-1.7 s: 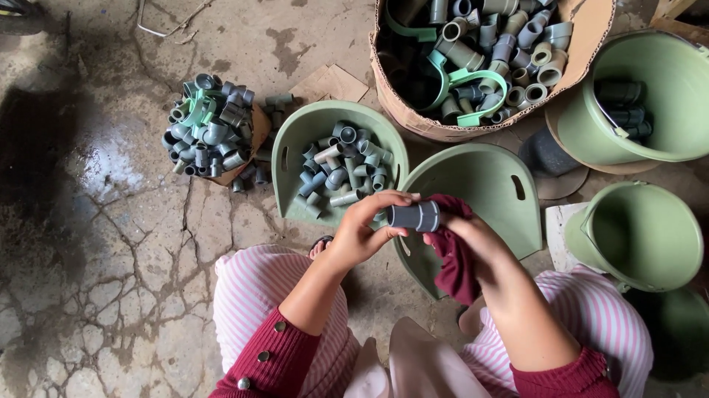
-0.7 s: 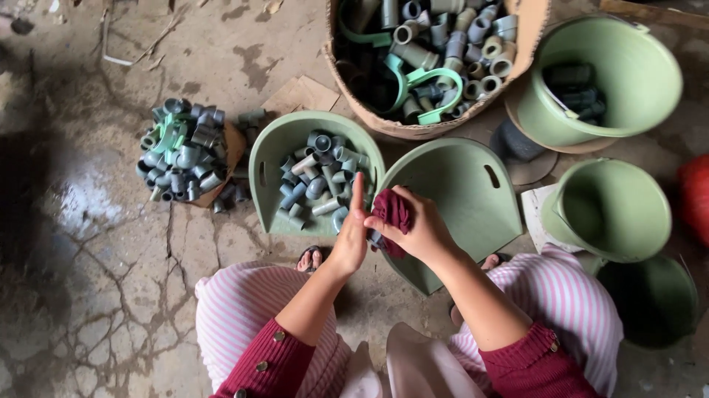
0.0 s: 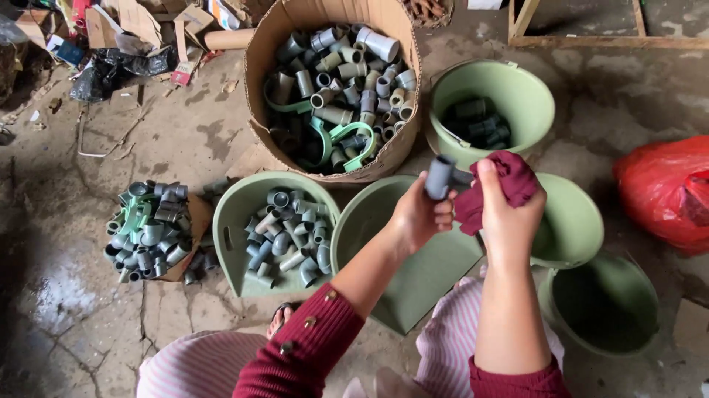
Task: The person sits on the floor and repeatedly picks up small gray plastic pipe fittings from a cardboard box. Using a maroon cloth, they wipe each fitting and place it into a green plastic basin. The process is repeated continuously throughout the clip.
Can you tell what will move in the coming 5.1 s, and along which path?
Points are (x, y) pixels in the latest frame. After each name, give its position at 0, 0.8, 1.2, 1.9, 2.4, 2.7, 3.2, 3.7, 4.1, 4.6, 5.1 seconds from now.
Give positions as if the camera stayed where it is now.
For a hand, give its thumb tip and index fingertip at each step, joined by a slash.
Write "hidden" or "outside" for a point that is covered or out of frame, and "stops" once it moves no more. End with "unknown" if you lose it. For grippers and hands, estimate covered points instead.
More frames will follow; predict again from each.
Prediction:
maroon cloth: (498, 188) (428, 204) (402, 212) (388, 215) (403, 204) (403, 202) (308, 284) (294, 295) (338, 271) (320, 291) (326, 268)
gray pipe fitting: hidden hidden hidden hidden (351, 105) (362, 178) (324, 237) (284, 299) (320, 267) (312, 287) (295, 272)
left hand: (426, 173)/(454, 195) (364, 108)/(364, 99) (384, 118)/(377, 111) (382, 117)/(376, 109) (365, 105)/(359, 101) (344, 177)/(344, 177) (296, 265)/(326, 260) (287, 281)/(296, 276) (317, 276)/(320, 271) (315, 273)/(328, 280) (292, 277)/(297, 259)
right hand: (484, 157)/(486, 166) (407, 210)/(425, 199) (390, 228)/(404, 195) (373, 229)/(388, 200) (390, 214)/(411, 189) (406, 174)/(418, 169) (291, 301)/(315, 265) (269, 313)/(281, 268) (330, 244)/(329, 249) (302, 316)/(308, 269) (302, 268)/(317, 260)

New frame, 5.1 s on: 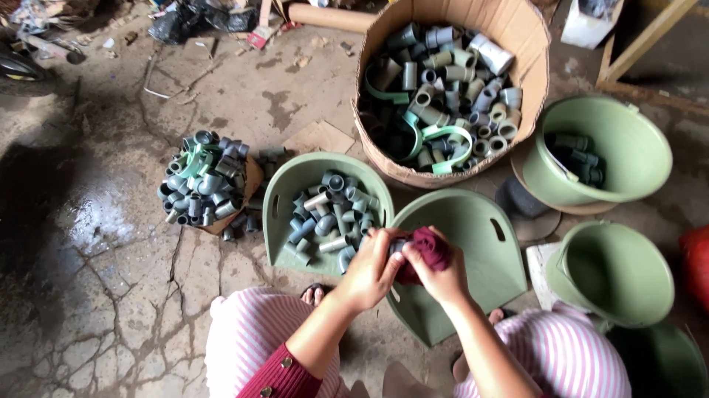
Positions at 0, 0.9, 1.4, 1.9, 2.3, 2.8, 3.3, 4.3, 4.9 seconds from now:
maroon cloth: (427, 252) (416, 245) (417, 252) (423, 241) (409, 248) (425, 250) (413, 250) (417, 258) (413, 257)
gray pipe fitting: (399, 248) (393, 239) (404, 271) (410, 267) (407, 267) (404, 266) (398, 273) (401, 276) (396, 281)
left hand: (403, 252)/(406, 236) (397, 251)/(393, 245) (398, 250)/(393, 258) (394, 252)/(396, 263) (391, 243)/(389, 252) (384, 243)/(391, 254) (393, 247)/(385, 260) (398, 251)/(392, 263) (392, 247)/(386, 265)
right hand: (404, 246)/(416, 243) (399, 244)/(397, 230) (402, 247)/(398, 258) (416, 228)/(401, 254) (391, 254)/(391, 252) (416, 240)/(407, 250) (403, 255)/(397, 253) (411, 240)/(397, 245) (399, 259)/(400, 248)

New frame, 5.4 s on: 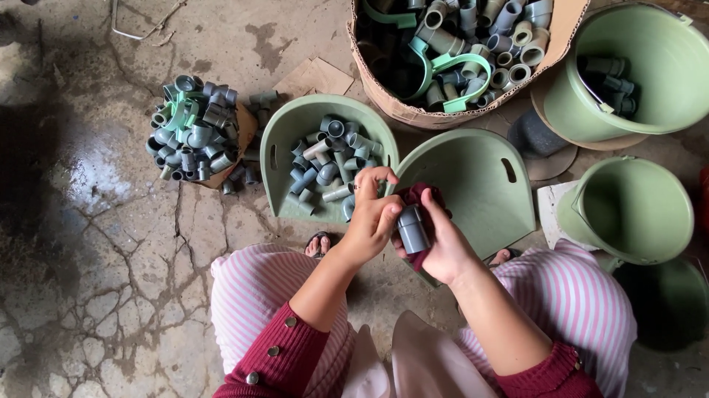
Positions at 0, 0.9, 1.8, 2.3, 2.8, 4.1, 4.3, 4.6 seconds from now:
maroon cloth: (422, 210) (427, 198) (430, 193) (404, 223) (403, 228) (403, 248) (414, 240) (413, 213)
gray pipe fitting: (412, 230) (415, 218) (417, 240) (382, 207) (373, 197) (388, 194) (347, 179) (400, 230)
left hand: (397, 203)/(394, 215) (392, 198)/(408, 203) (416, 218)/(407, 227) (377, 187)/(371, 204) (351, 172)/(355, 192) (364, 181)/(369, 189) (333, 160)/(348, 163) (400, 198)/(407, 219)
right hand: (427, 185)/(398, 209) (455, 172)/(389, 186) (418, 198)/(410, 198) (388, 236)/(389, 220) (402, 247)/(401, 233) (390, 227)/(401, 226) (410, 237)/(408, 233) (388, 253)/(411, 199)

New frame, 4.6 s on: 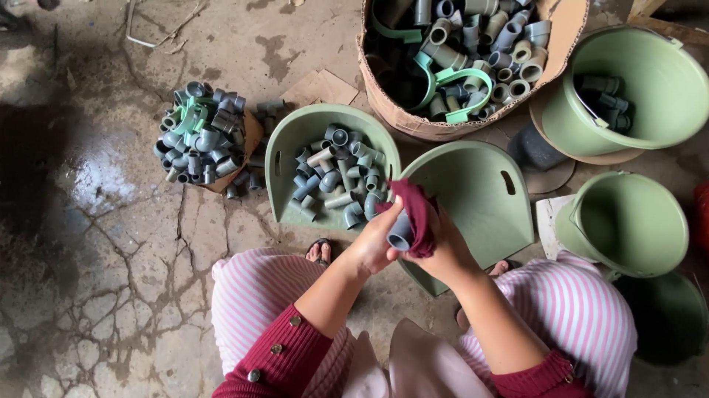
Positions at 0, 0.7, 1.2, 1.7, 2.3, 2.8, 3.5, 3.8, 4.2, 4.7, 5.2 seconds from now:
maroon cloth: (415, 214) (428, 219) (444, 212) (426, 244) (482, 227) (482, 199) (436, 227) (492, 195) (600, 171) (585, 168) (515, 162)
gray pipe fitting: (402, 230) (401, 209) (413, 203) (406, 233) (437, 214) (414, 211) (402, 224) (431, 189) (576, 110) (624, 117) (624, 117)
left hand: (403, 199)/(409, 220) (391, 192)/(402, 203) (410, 210)/(408, 200) (407, 210)/(407, 234) (425, 205)/(437, 209) (411, 201)/(425, 212) (419, 212)/(422, 232) (438, 181)/(453, 202) (598, 109)/(583, 113) (565, 76)/(574, 78) (462, 102)/(442, 98)
right hand: (390, 253)/(414, 200) (420, 207)/(427, 197) (427, 211)/(436, 198) (394, 249)/(406, 237) (494, 191)/(496, 215) (498, 176)/(497, 189) (419, 242)/(431, 223) (475, 191)/(482, 184) (623, 161)/(609, 158) (608, 170)/(594, 159) (533, 162)/(517, 157)

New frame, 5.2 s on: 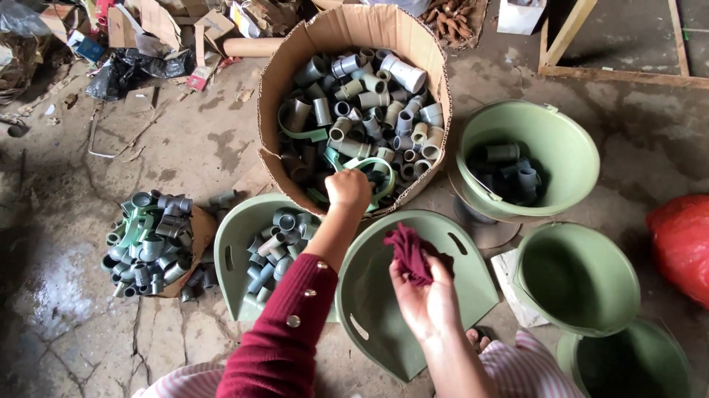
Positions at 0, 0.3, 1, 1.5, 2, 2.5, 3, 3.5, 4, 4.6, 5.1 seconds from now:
maroon cloth: (410, 253) (398, 254) (360, 301) (347, 318) (311, 312) (335, 290) (321, 308) (348, 304) (338, 322) (313, 339) (333, 345)
blue-gray pipe fitting: hidden hidden hidden (342, 371) (280, 313) (311, 322) (302, 327) (308, 326) (297, 310) (297, 324) (293, 327)
left hand: (375, 185)/(356, 183) (369, 169)/(361, 173) (347, 316)/(342, 330) (336, 383)/(332, 370) (277, 316)/(281, 329) (285, 320)/(290, 335) (298, 317)/(290, 308) (309, 362)/(293, 312) (269, 309)/(289, 332) (295, 301)/(310, 314) (259, 327)/(281, 307)
right hand: (424, 253)/(414, 245) (410, 253)/(396, 248) (338, 311)/(350, 295) (316, 296)/(327, 309) (304, 335)/(313, 308) (323, 302)/(329, 287) (294, 335)/(296, 314) (329, 292)/(329, 300) (311, 324)/(320, 311) (321, 359)/(311, 337) (317, 324)/(316, 331)

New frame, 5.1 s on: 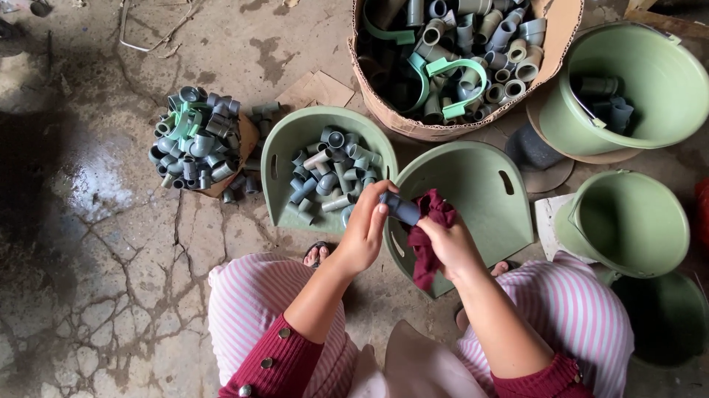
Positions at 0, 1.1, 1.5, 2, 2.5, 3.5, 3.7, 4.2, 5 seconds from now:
maroon cloth: (430, 232) (409, 226) (422, 223) (423, 219) (424, 216) (425, 212) (420, 224) (433, 230) (431, 232)
blue-gray pipe fitting: (401, 208) (389, 222) (402, 221) (403, 222) (396, 220) (388, 196) (387, 205) (390, 221) (403, 226)
left hand: (380, 197)/(400, 184) (391, 208)/(392, 219) (389, 204)/(392, 218) (385, 204)/(393, 215) (384, 197)/(393, 209) (377, 197)/(386, 186) (377, 195)/(381, 220) (393, 204)/(377, 233) (403, 203)/(385, 234)
right hand: (415, 212)/(413, 218) (394, 219)/(401, 204) (412, 206)/(410, 214) (412, 203)/(399, 209) (419, 197)/(417, 202) (397, 211)/(407, 208) (389, 222)/(400, 222) (414, 228)/(420, 225) (426, 240)/(422, 221)

